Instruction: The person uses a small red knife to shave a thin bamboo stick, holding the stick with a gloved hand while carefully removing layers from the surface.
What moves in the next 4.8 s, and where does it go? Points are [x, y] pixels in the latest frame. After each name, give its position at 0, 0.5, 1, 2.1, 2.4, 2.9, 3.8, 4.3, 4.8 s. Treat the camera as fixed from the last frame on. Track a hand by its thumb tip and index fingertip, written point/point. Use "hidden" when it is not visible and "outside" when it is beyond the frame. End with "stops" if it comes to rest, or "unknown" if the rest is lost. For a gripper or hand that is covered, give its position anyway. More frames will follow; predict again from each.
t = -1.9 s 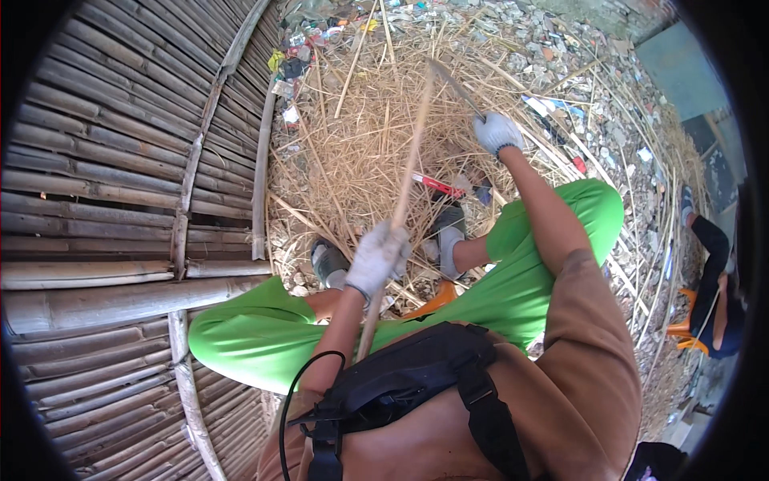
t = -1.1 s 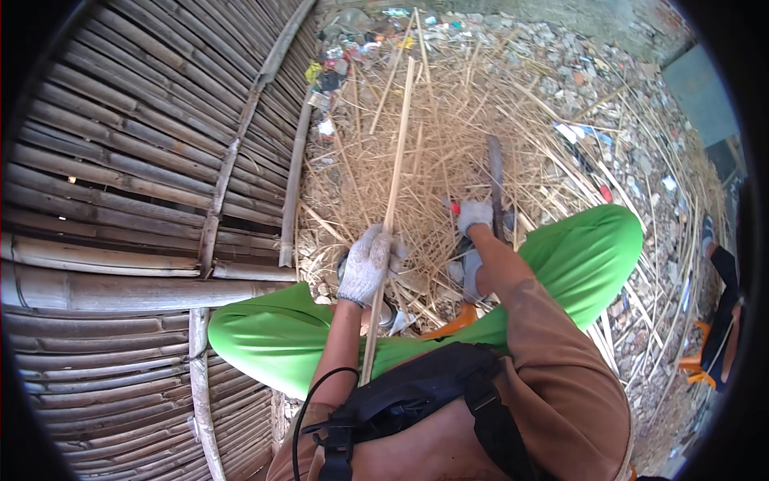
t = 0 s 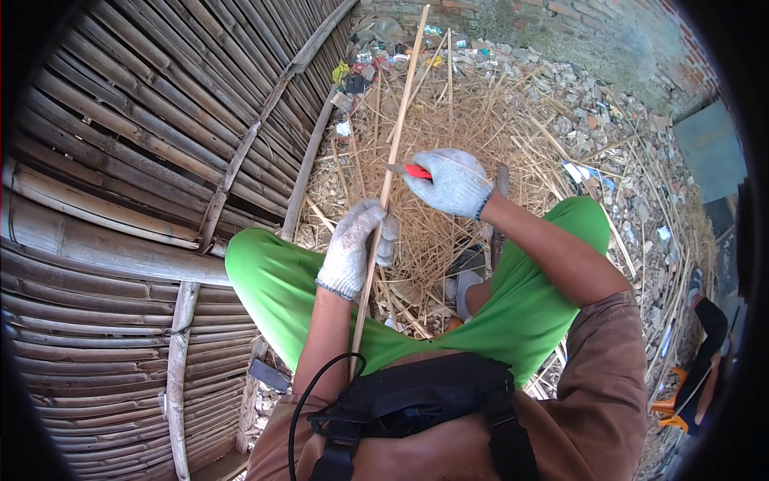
thin bamboo stick: [387, 186] [397, 189] [396, 186] [440, 204] [471, 211] [402, 193] [422, 197] [459, 203] [399, 196]
small red knife: [415, 171] [404, 198] [412, 195] [514, 98] [583, 87] [462, 127] [463, 124] [578, 99] [443, 160]
left hand: [381, 208]/[386, 209] [393, 208]/[400, 207] [392, 207]/[401, 207] [420, 257]/[424, 263] [425, 272]/[428, 281] [392, 220]/[405, 235] [411, 230]/[419, 245] [419, 259]/[426, 274] [393, 223]/[400, 228]
right hand: [410, 176]/[423, 172] [410, 210]/[419, 206] [411, 195]/[418, 194] [505, 102]/[508, 104] [573, 92]/[580, 99] [455, 139]/[473, 145] [461, 134]/[463, 135] [561, 102]/[568, 105] [427, 168]/[449, 166]

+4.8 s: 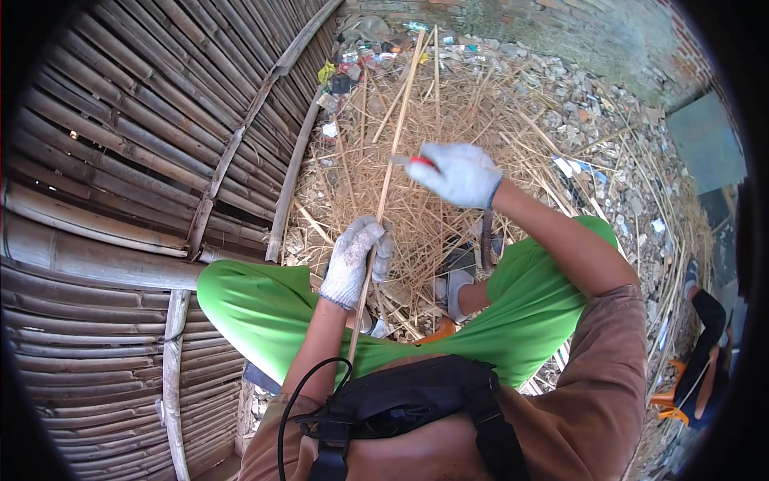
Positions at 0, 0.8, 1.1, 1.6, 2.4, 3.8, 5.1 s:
thin bamboo stick: [383, 198] [404, 199] [425, 197] [410, 202] [393, 193] [388, 198] [388, 210]
small red knife: [421, 162] [439, 122] [483, 89] [508, 93] [417, 166] [411, 157] [395, 222]
left hand: [378, 226]/[385, 230] [391, 241]/[397, 248] [405, 261]/[409, 265] [403, 247]/[399, 252] [388, 238]/[389, 246] [388, 244]/[389, 246] [373, 239]/[380, 240]
right hand: [411, 169]/[435, 166] [428, 137]/[448, 137] [473, 91]/[489, 97] [496, 91]/[507, 101] [412, 172]/[431, 169] [417, 167]/[412, 160] [394, 233]/[408, 223]

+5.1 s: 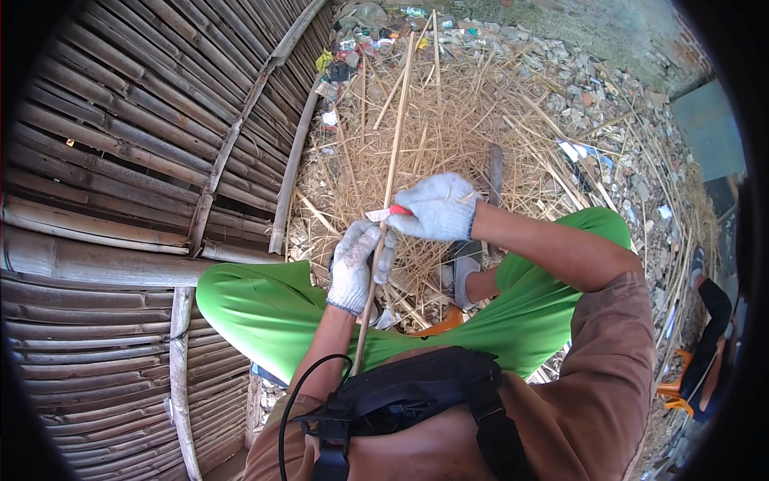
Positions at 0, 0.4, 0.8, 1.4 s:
thin bamboo stick: [388, 198] [390, 187] [413, 196] [367, 214]
small red knife: [396, 210] [400, 198] [446, 107] [439, 89]
left hand: [374, 228]/[381, 229] [374, 225]/[385, 226] [392, 266]/[396, 270] [360, 260]/[366, 256]
right hand: [396, 222]/[410, 211] [401, 208]/[416, 196] [443, 110]/[462, 114] [429, 94]/[448, 106]

